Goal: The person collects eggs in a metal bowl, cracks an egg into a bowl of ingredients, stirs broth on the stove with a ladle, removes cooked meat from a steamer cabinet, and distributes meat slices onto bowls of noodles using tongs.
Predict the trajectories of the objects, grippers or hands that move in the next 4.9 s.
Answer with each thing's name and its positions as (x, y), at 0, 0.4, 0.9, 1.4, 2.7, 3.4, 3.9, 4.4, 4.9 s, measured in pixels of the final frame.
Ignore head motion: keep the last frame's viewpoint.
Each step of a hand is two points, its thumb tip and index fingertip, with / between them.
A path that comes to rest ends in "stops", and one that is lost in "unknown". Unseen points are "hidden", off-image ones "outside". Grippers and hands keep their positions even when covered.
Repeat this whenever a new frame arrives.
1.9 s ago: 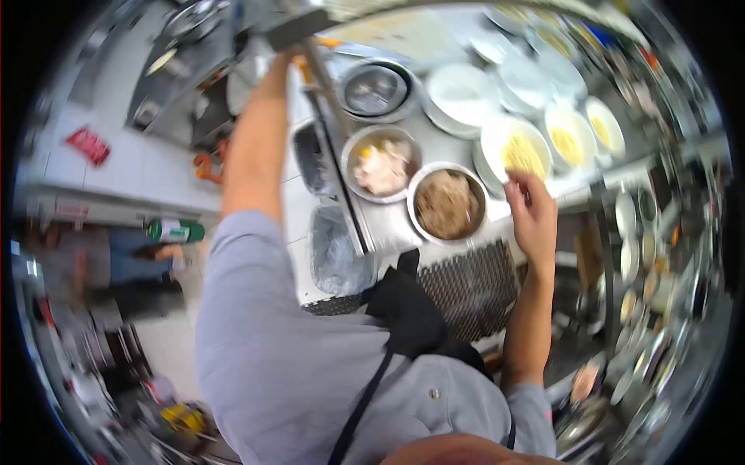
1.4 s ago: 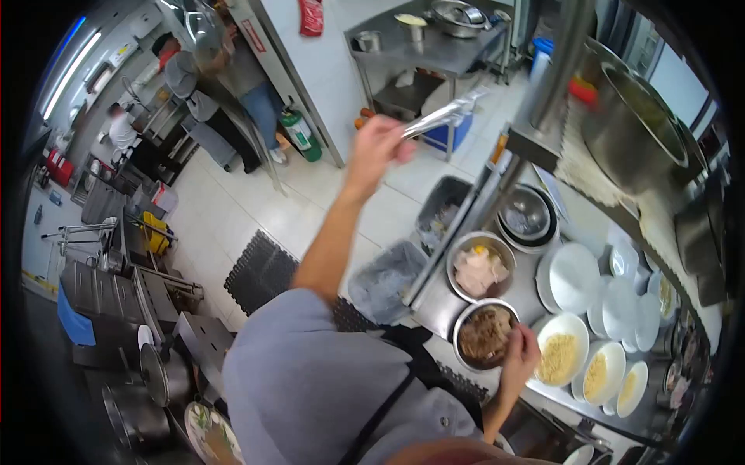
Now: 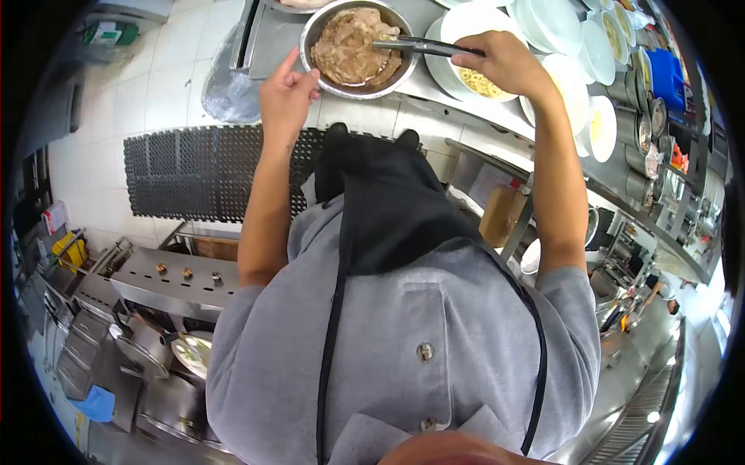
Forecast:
metal tongs with black grips: (428, 46) (418, 64) (420, 67) (401, 76) (396, 82) (492, 53) (517, 54) (410, 81) (407, 81)
ragged brown meat slice: hidden hidden hidden hidden (369, 79) (434, 27) (469, 44) stops
left hand: (318, 71)/(299, 51) (322, 77)/(300, 57) (322, 76)/(300, 58) (320, 75)/(301, 57) (323, 90)/(303, 67) (315, 86)/(303, 71) (319, 81)/(300, 68) stops
right hand: (454, 59)/(461, 54) (443, 74)/(447, 61) (444, 80)/(452, 69) (430, 85)/(435, 70) (416, 92)/(424, 87) (523, 78)/(521, 81) (532, 72)/(543, 67) (436, 100)/(443, 88) (427, 94)/(436, 86)

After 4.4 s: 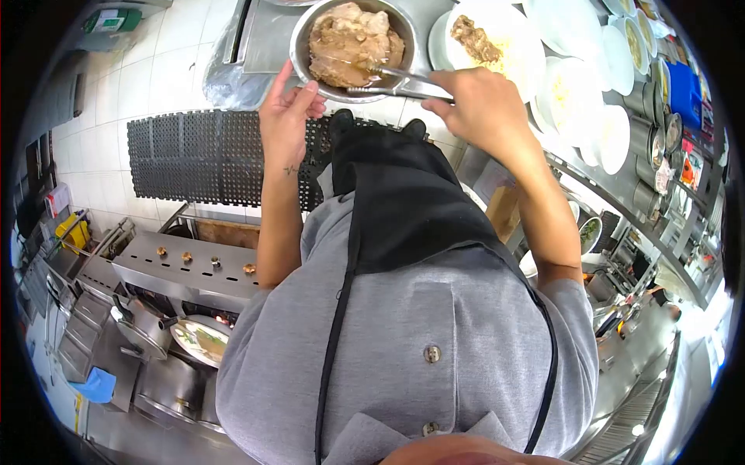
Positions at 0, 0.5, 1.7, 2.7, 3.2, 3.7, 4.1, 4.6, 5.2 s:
steel bowl of cooked meat and broth: (354, 48) (351, 47) (361, 59) (363, 63) (367, 61) (369, 62) (375, 79) (430, 75) (465, 99)
metal tongs with black grips: (407, 84) (405, 82) (498, 70) (499, 80) (496, 77) (502, 83) (463, 88) (515, 120) (504, 151)
broad brown meat slice: (343, 65) (343, 63) (473, 45) (471, 46) (470, 46) (472, 47) (485, 57) hidden hidden
left hand: (314, 84)/(296, 64) (315, 84)/(295, 64) (323, 89)/(299, 51) (328, 95)/(300, 57) (340, 93)/(310, 59) (342, 94)/(325, 68) (343, 112)/(324, 69) (388, 120)/(361, 58) (427, 138)/(405, 75)
right hand: (435, 105)/(444, 92) (426, 98)/(437, 89) (511, 92)/(524, 95) (517, 108)/(524, 102) (511, 103)/(519, 103) (516, 105)/(523, 107) (492, 112)/(499, 94) (542, 140)/(544, 123) (534, 182)/(543, 173)

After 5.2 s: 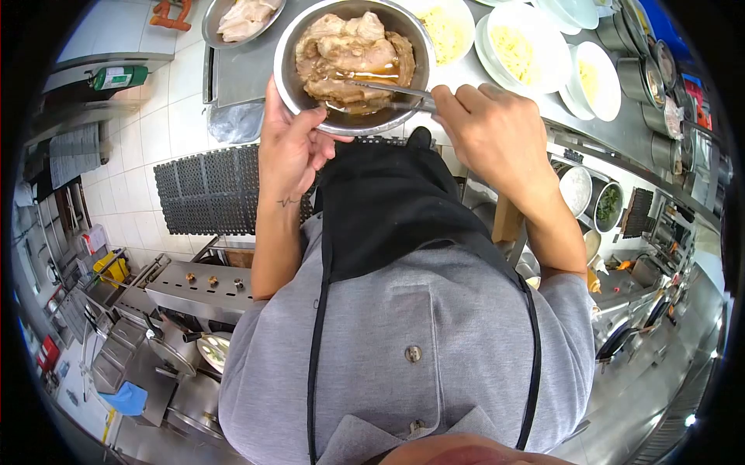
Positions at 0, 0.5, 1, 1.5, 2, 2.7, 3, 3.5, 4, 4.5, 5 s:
steel bowl of cooked meat and broth: (354, 66) (369, 79) (355, 79) (355, 76) (354, 73) (346, 66) (344, 65) (339, 62) (342, 68) (330, 63) (351, 69)
metal tongs with black grips: (402, 96) (357, 80) (337, 82) (435, 61) (426, 80) (430, 61) (431, 51) (412, 47) (406, 67) (380, 89) (415, 83)
narrow dark meat slice: hidden hidden hidden hidden hidden hidden hidden hidden hidden (328, 92) (352, 99)
left hand: (321, 110)/(298, 68) (339, 122)/(319, 80) (329, 121)/(312, 88) (327, 117)/(306, 78) (326, 112)/(303, 73) (319, 106)/(300, 72) (318, 104)/(297, 71) (314, 99)/(290, 66) (314, 107)/(292, 71) (309, 109)/(284, 76) (324, 110)/(301, 71)
right hand: (455, 119)/(460, 105) (428, 95)/(397, 75) (404, 101)/(376, 81) (470, 90)/(470, 60) (464, 91)/(461, 68) (457, 72)/(458, 42) (462, 61)/(460, 35) (446, 54)/(444, 27) (428, 70)/(422, 47) (433, 108)/(422, 86) (444, 92)/(444, 78)

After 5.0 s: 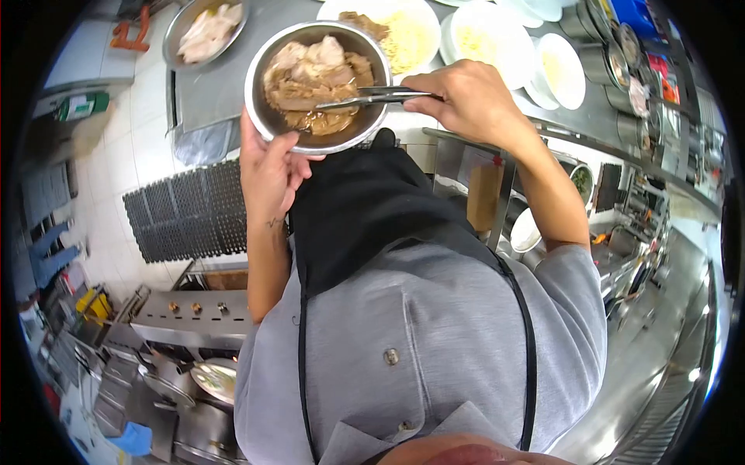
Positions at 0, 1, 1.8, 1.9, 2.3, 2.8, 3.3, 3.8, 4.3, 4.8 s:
steel bowl of cooked meat and broth: (318, 87) (370, 58) (364, 57) (362, 57) (358, 57) (366, 62) (372, 73) (405, 62) (391, 53) (380, 50)
metal tongs with black grips: (384, 96) (531, 52) (540, 59) (540, 59) (544, 59) (437, 59) (416, 72) (508, 58) (537, 54) (452, 53)
narrow dark meat slice: (319, 116) (498, 36) (506, 41) (505, 40) (498, 39) stops
tan meat slice: hidden hidden hidden hidden (353, 53) (358, 59) (376, 60) (461, 33) (512, 36) (509, 31)
pale fatty meat slice: hidden (367, 32) (363, 30) (362, 29) (359, 28) (373, 35) (376, 49) (400, 51) (394, 36) (384, 33)
oval tan meat slice: hidden hidden hidden hidden hidden hidden hidden (403, 89) (389, 82) (373, 80)
left hand: (294, 133)/(267, 93) (345, 96)/(312, 60) (339, 96)/(306, 59) (336, 96)/(304, 60) (331, 95)/(302, 58) (336, 98)/(314, 60) (345, 107)/(318, 67) (378, 90)/(346, 48) (364, 85)/(337, 46) (355, 88)/(329, 45)
right hand: (414, 104)/(412, 89) (546, 68)/(552, 83) (555, 75)/(558, 75) (555, 75)/(559, 75) (556, 78)/(561, 77) (473, 70)/(471, 55) (460, 79)/(460, 66) (538, 84)/(541, 78) (548, 74)/(559, 77) (482, 77)/(502, 80)

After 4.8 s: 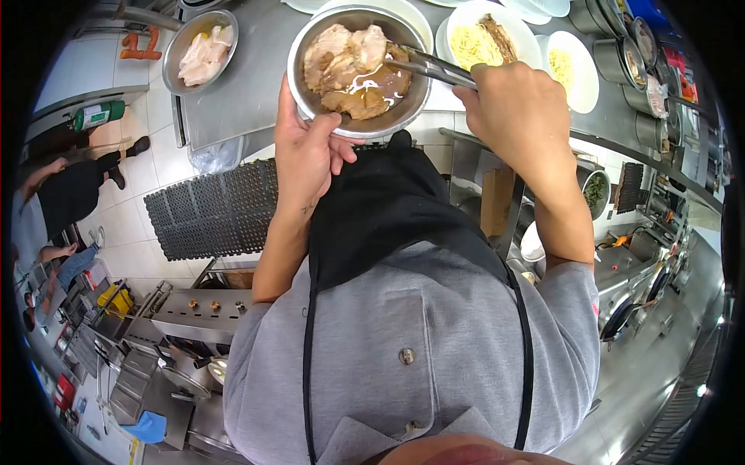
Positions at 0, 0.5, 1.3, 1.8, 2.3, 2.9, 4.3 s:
steel bowl of cooked meat and broth: (360, 71) (357, 74) (383, 57) (399, 77) (396, 75) (539, 53) (571, 77)
metal tongs with black grips: (435, 67) (430, 55) (532, 57) (467, 68) (431, 84) (625, 101) (617, 104)
pale fatty meat slice: (369, 48) (374, 49) (489, 33) stops
long tan meat slice: hidden hidden (368, 55) (391, 71) (381, 78) (590, 60) hidden
wide pale meat slice: hidden (327, 56) (340, 42) (366, 50) (376, 55) (506, 30) (594, 71)
small brown meat slice: hidden hidden hidden hidden hidden (507, 76) (533, 92)
oval tan meat slice: (355, 103) (356, 107) (380, 92) (391, 107) (391, 108) (524, 71) (557, 91)
left hand: (335, 115)/(309, 70) (331, 119)/(303, 73) (352, 101)/(323, 56) (361, 113)/(342, 60) (367, 112)/(347, 64) (512, 63)/(497, 18) (554, 87)/(540, 42)
right hand: (469, 92)/(492, 93) (461, 76)/(478, 71) (551, 80)/(557, 91) (498, 75)/(508, 63) (490, 99)/(498, 88) (633, 129)/(633, 128) (629, 133)/(626, 145)

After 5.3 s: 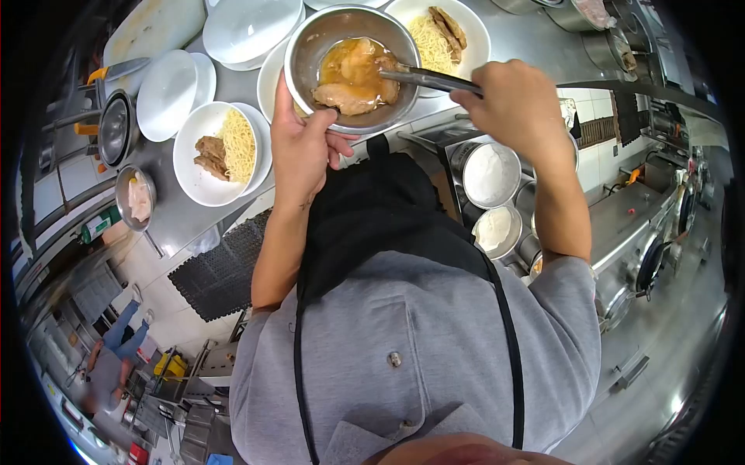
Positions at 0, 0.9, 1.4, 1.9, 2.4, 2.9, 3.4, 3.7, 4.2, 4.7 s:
steel bowl of cooked meat and broth: (352, 69) (328, 67) (234, 148) (191, 181) (187, 186) (178, 226) (178, 232) (168, 257) (172, 244) (169, 205)
metal tongs with black grips: (431, 79) (466, 17) (293, 127) (227, 159) (208, 138) (213, 103) (361, 71) (311, 71) (211, 120) (265, 107)
small brown meat slice: (387, 79) hidden hidden (405, 28) (405, 28) (405, 28) hidden hidden hidden hidden
oval tan meat slice: (345, 99) (328, 97) (258, 154) (203, 191) (179, 178) (184, 144) (308, 82) (267, 96) hidden hidden
left hand: (332, 112)/(301, 67) (311, 115)/(275, 75) (240, 190)/(202, 160) (190, 229)/(165, 212) (189, 232)/(165, 215) (188, 262)/(168, 252) (190, 272)/(174, 265) (186, 291)/(162, 279) (187, 278)/(165, 266) (173, 240)/(143, 222)
right hand: (465, 97)/(488, 94) (491, 42)/(513, 43) (323, 109)/(357, 100) (255, 155)/(271, 136) (237, 137)/(253, 117) (255, 78)/(278, 72) (405, 65)/(406, 62) (355, 63)/(381, 63) (229, 121)/(253, 93) (287, 120)/(316, 97)

